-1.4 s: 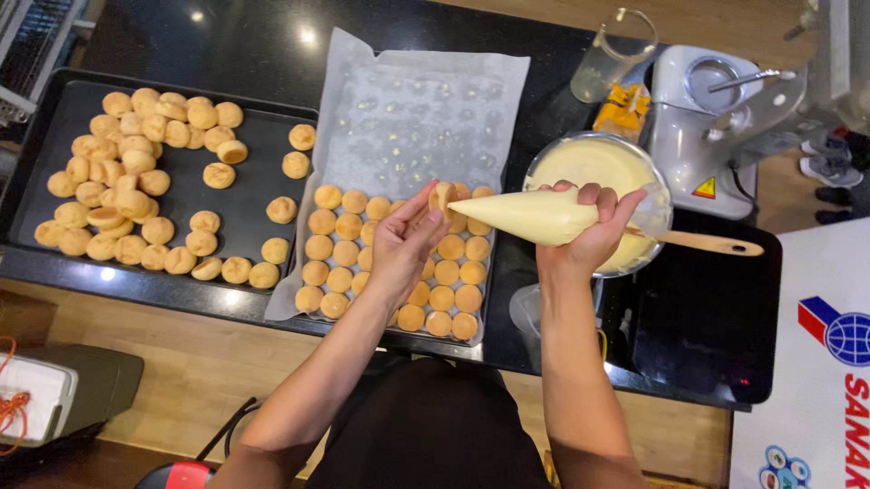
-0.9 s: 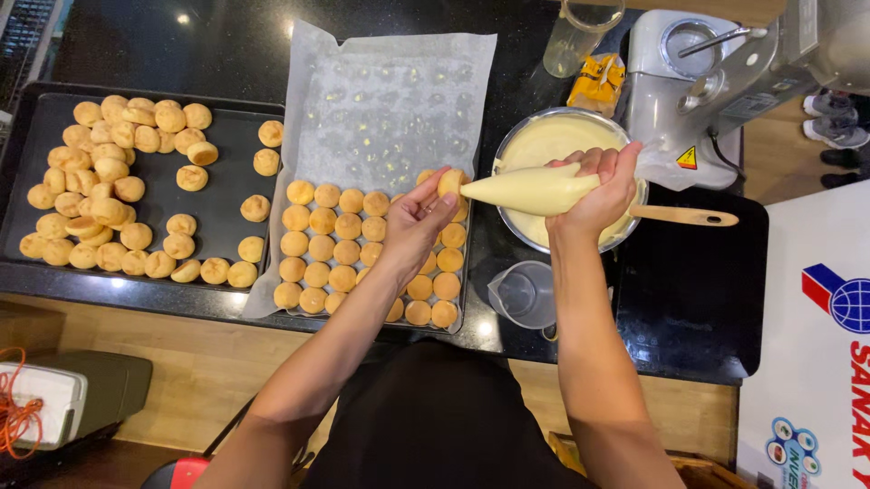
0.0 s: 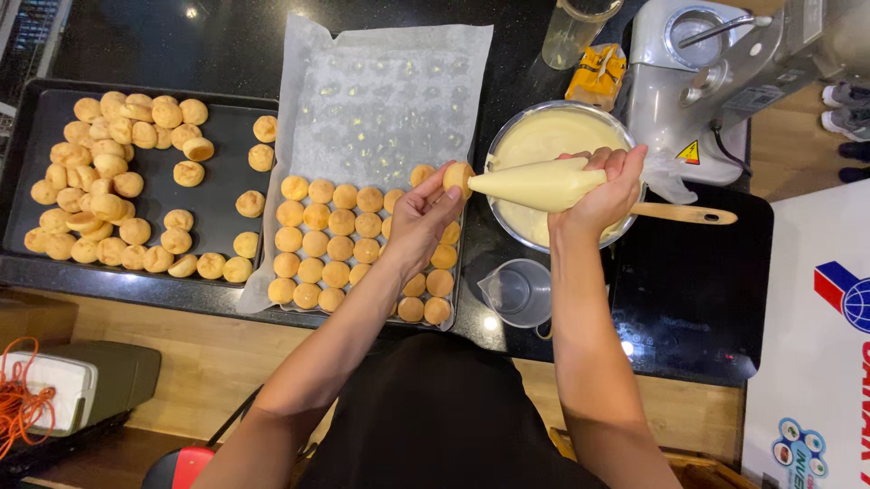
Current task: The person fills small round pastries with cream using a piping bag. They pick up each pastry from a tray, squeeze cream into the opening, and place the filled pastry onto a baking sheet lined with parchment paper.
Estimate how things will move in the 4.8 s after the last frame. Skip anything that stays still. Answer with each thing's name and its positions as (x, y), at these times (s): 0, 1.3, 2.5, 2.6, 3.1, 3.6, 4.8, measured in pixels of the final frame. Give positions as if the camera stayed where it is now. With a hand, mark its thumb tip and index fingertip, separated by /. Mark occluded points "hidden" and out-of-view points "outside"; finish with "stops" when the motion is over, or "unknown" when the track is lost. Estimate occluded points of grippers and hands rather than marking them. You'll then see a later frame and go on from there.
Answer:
cream-filled piping bag: (544, 185) (581, 208) (620, 225) (624, 218) (577, 194) (536, 193) (584, 220)
small round golden pastry: (458, 179) (478, 191) (408, 174) stops
small round golden pastry: (246, 244) (246, 244) (246, 244) (246, 244) (253, 243) (252, 238) (492, 202)
left hand: (454, 190)/(456, 163) (477, 196)/(481, 178) (413, 184)/(409, 160) (417, 188)/(412, 158) (256, 244)/(238, 238) (254, 240)/(246, 243) (473, 203)/(487, 182)
right hand: (652, 148)/(614, 174) (690, 197)/(653, 215) (740, 221)/(698, 240) (723, 212)/(691, 223) (660, 173)/(642, 191) (635, 157)/(608, 186) (706, 196)/(661, 223)

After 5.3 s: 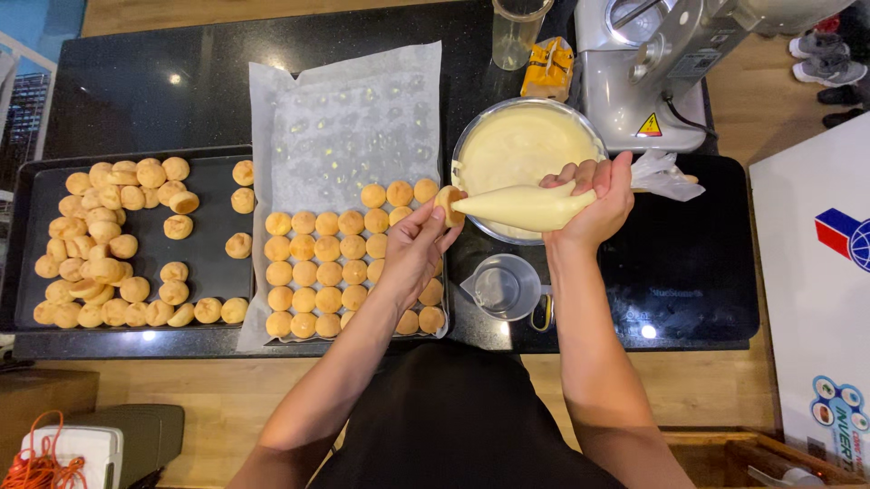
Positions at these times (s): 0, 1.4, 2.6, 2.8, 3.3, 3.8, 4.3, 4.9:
cream-filled piping bag: (534, 208) (539, 205) (536, 215) (538, 213) (558, 208) (568, 217) (596, 218) (575, 188)
small round golden pastry: (449, 205) (454, 206) (458, 212) (460, 211) (433, 203) (446, 183) (411, 170) (339, 203)
left hand: (437, 209)/(454, 193) (449, 214)/(456, 193) (455, 219)/(465, 205) (458, 221)/(463, 199) (425, 205)/(431, 194) (450, 189)/(446, 175) (418, 173)/(413, 163) (344, 215)/(330, 200)
right hand: (634, 153)/(603, 194) (637, 159)/(606, 191) (622, 163)/(595, 198) (625, 166)/(598, 197) (662, 180)/(630, 203) (670, 186)/(643, 213) (698, 190)/(671, 212) (646, 157)/(636, 182)

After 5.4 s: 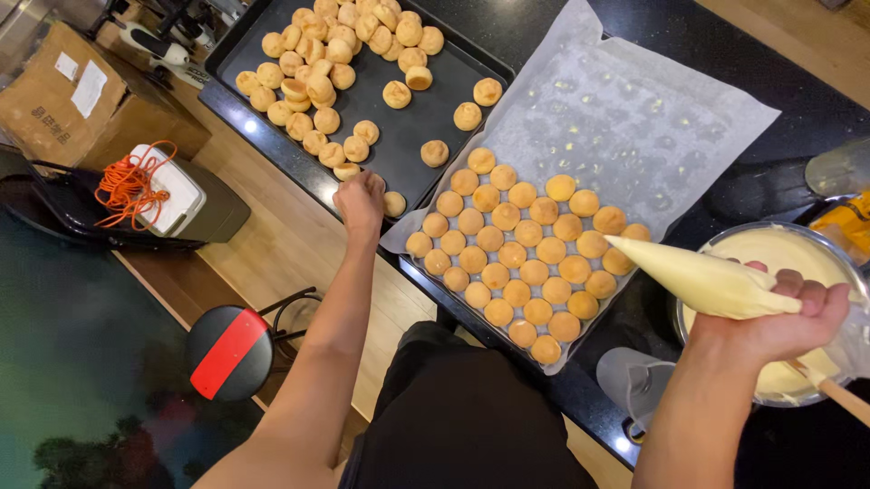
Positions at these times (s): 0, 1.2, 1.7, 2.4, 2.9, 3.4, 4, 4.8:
cream-filled piping bag: (710, 283) (728, 310) (726, 316) (727, 316) (728, 319) (727, 324) (760, 350) (781, 380)
small round golden pastry: (370, 183) (635, 255) (636, 269) (640, 271) (644, 274) (644, 276) (677, 286) (654, 256)
left hand: (379, 181)/(370, 172) (618, 263)/(631, 235) (623, 273)/(635, 244) (627, 271)/(642, 249) (630, 275)/(643, 252) (630, 277)/(642, 253) (660, 275)/(674, 264) (647, 250)/(649, 236)
right hand: (848, 298)/(801, 314) outside/(830, 344) outside/(832, 345) outside/(828, 341) outside/(826, 339) outside/(828, 347) outside/(853, 399) outside

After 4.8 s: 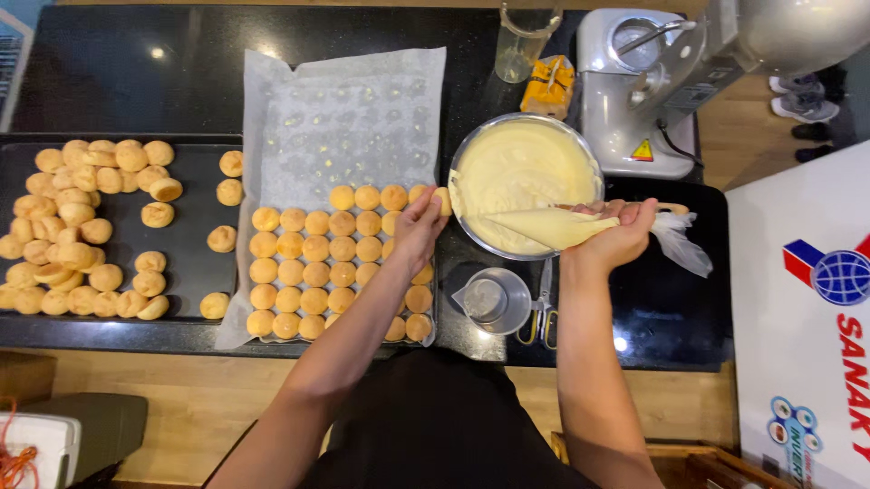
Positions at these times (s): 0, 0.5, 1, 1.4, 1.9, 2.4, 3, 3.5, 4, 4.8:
cream-filled piping bag: (557, 228) (574, 225) (569, 234) (585, 241) (592, 236) (580, 234) (583, 195) (523, 196) (508, 206) (507, 197)
small round golden pastry: (440, 201) (364, 192) (421, 188) (448, 180) (417, 188) (321, 200) (310, 206) stops
small round golden pastry: (150, 262) (150, 262) (150, 262) (150, 262) (150, 262) (150, 262) (150, 262) (172, 271) (188, 248) (406, 195)
left hand: (436, 199)/(436, 187) (351, 189)/(364, 180) (403, 184)/(415, 173) (440, 176)/(442, 164) (404, 183)/(413, 174) (329, 203)/(325, 188) (216, 293)/(200, 288) (184, 269)/(169, 263) (191, 245)/(188, 247) (396, 208)/(408, 181)
right hand: (659, 201)/(627, 225) (674, 199)/(641, 225) (673, 204)/(642, 230) (690, 210)/(658, 237) (704, 206)/(669, 233) (685, 205)/(648, 231) (651, 168)/(633, 175) (576, 152)/(570, 172) (569, 160)/(553, 178) (593, 161)/(570, 183)

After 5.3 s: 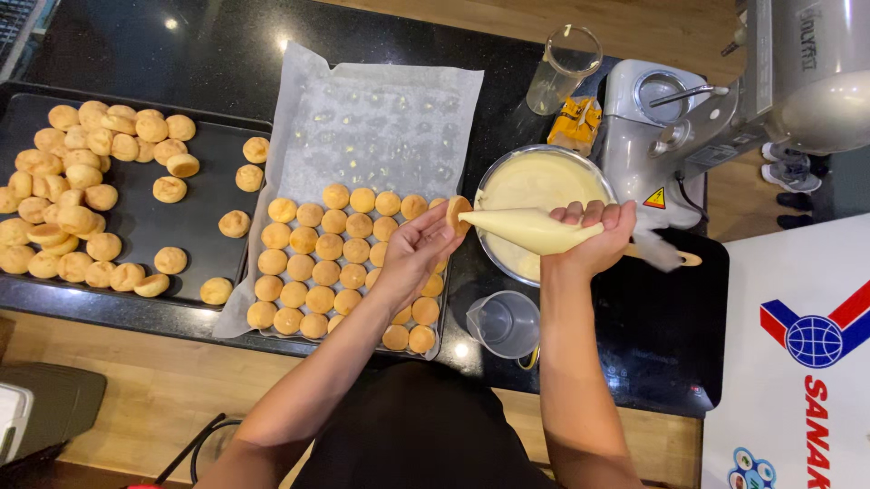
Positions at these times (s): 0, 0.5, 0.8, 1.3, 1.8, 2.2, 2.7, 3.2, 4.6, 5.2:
cream-filled piping bag: (540, 230) (538, 238) (541, 238) (544, 242) (542, 244) (552, 248) (575, 258) (568, 256) (597, 272) (588, 260)
small round golden pastry: (458, 215) (460, 225) (462, 226) (467, 234) (467, 236) (478, 234) (511, 237) (503, 239) (469, 203) (452, 203)
left hand: (447, 231)/(451, 204) (460, 245)/(460, 207) (464, 246)/(464, 211) (469, 251)/(473, 224) (470, 253)/(472, 226) (477, 251)/(479, 218) (500, 236)/(509, 222) (497, 245)/(501, 221) (468, 203)/(466, 192) (442, 197)/(451, 190)
right hand: (637, 203)/(609, 226) (639, 191)/(609, 223) (640, 195)/(611, 222) (634, 190)/(610, 223) (627, 190)/(605, 224) (642, 202)/(618, 229) (673, 227)/(643, 249) (661, 232)/(633, 251) (689, 263)/(664, 276) (680, 249)/(654, 267)

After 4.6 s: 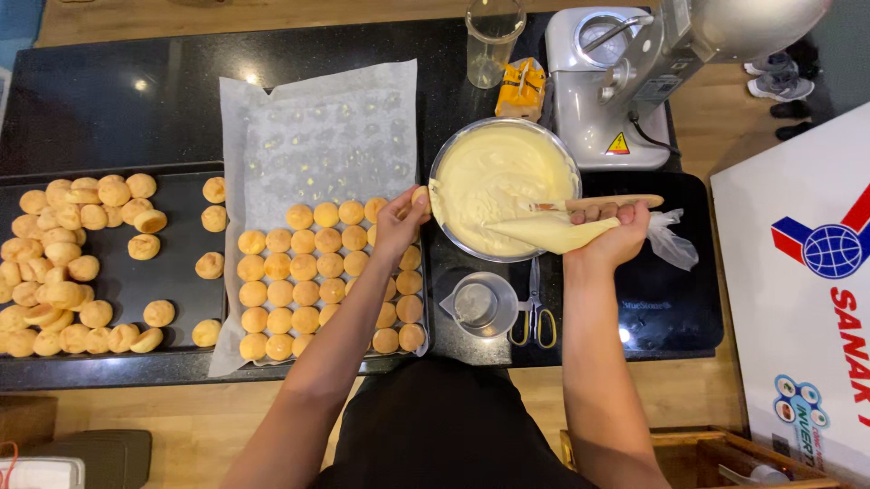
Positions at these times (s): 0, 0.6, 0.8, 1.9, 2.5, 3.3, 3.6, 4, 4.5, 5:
cream-filled piping bag: (560, 235) (549, 225) (549, 229) (562, 225) (542, 199) (542, 180) (557, 182) (583, 195) (597, 223) (620, 266)
small round golden pastry: (421, 200) (405, 204) (419, 199) (274, 217) (265, 229) stops
small round golden pastry: (159, 312) (159, 312) (159, 312) (159, 312) (159, 312) (159, 312) (159, 312) (159, 312) (166, 324) (245, 232)
left hand: (423, 199)/(421, 189) (395, 200)/(404, 190) (411, 195)/(417, 185) (283, 222)/(273, 205) (348, 180)/(323, 150) (594, 177)/(601, 183) (608, 157)/(600, 134) (241, 258)/(234, 243) (186, 299)/(183, 301) (247, 232)/(238, 224)
right hand: (646, 202)/(624, 222) (634, 191)/(612, 215) (634, 197)/(615, 221) (645, 190)/(622, 218) (598, 149)/(590, 171) (532, 177)/(525, 154) (562, 185)/(553, 162) (633, 157)/(611, 165) (676, 203)/(639, 202) (711, 275)/(654, 267)

